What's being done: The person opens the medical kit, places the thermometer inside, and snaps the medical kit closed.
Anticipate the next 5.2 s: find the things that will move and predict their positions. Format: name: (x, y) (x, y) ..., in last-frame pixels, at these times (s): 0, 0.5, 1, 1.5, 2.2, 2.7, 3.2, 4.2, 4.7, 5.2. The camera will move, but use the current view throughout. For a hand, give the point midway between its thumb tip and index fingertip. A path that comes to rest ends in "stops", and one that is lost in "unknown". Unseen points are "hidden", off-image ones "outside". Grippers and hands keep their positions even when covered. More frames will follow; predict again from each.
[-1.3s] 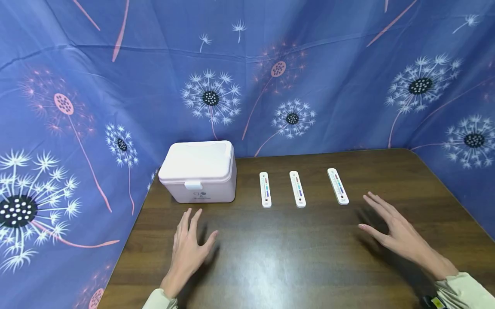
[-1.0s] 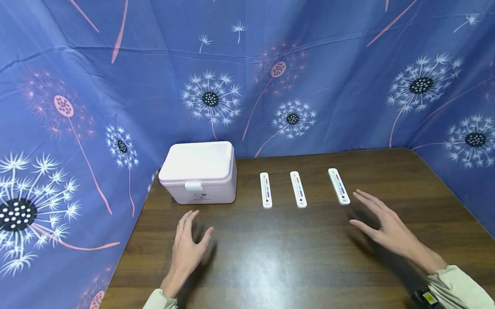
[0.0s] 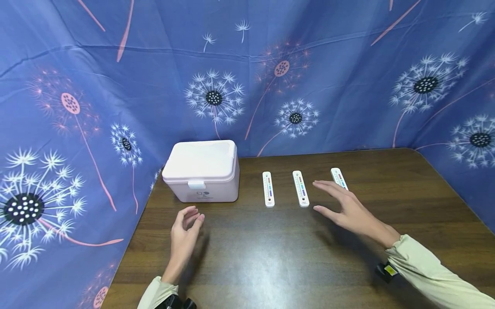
left hand: (202, 213) (200, 206) (196, 201) (192, 193) (192, 187) (192, 184) stops
right hand: (320, 197) (304, 194) (291, 189) (276, 184) (255, 177) (238, 172) (226, 174) stops

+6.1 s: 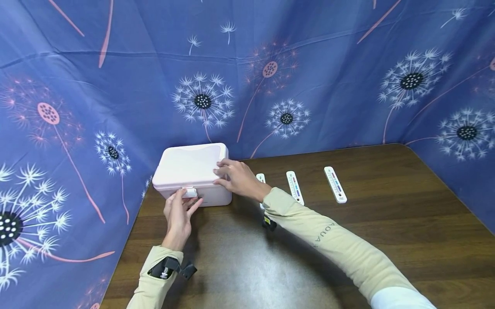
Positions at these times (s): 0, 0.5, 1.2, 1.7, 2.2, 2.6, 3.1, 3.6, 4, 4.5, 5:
left hand: (186, 191) (186, 193) (187, 195) (188, 199) (188, 200) (174, 197) (164, 184) (164, 184) (163, 184) (161, 183) (160, 181)

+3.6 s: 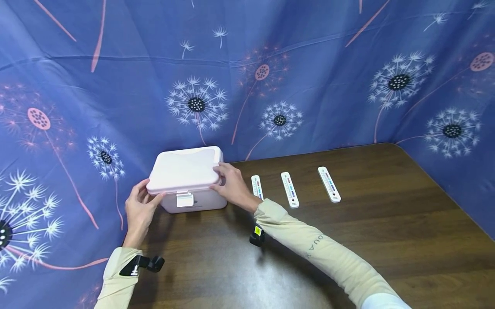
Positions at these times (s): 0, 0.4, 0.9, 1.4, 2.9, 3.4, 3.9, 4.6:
left hand: (159, 187) (158, 187) (156, 186) (155, 184) (146, 166) (146, 162) (144, 157) (143, 148)
right hand: (215, 177) (214, 178) (216, 178) (218, 176) (213, 157) (212, 153) (211, 148) (209, 142)

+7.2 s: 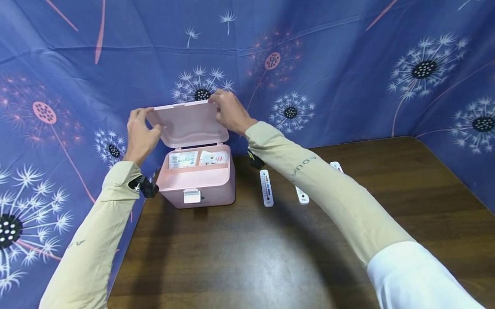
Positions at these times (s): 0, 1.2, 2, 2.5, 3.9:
left hand: (157, 115) (161, 128) (158, 145) (158, 156) (164, 179)
right hand: (219, 104) (219, 108) (237, 122) (244, 133) (258, 150)

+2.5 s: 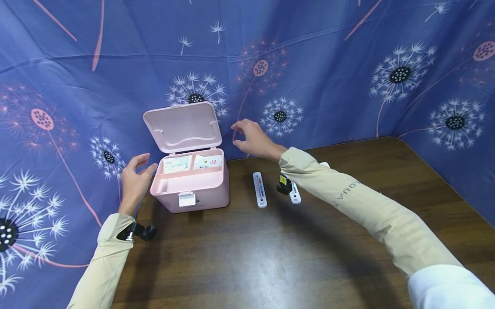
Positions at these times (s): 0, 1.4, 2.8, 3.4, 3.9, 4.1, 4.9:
left hand: (153, 159) (159, 181) stops
right hand: (236, 135) (249, 151) (258, 172) (261, 180) (264, 188) (264, 191) (264, 200)

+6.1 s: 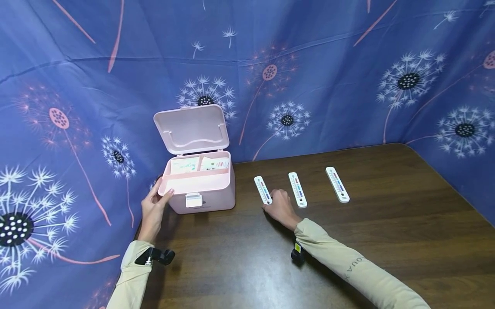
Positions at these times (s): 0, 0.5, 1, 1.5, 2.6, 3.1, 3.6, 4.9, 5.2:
thermometer in white case: (263, 191) (262, 193) (263, 189) (262, 186) (256, 181) (255, 176) (253, 172) (238, 173) (235, 173)
right hand: (271, 205) (274, 205) (275, 200) (275, 196) (271, 190) (271, 185) (270, 180) (255, 178) (252, 178)

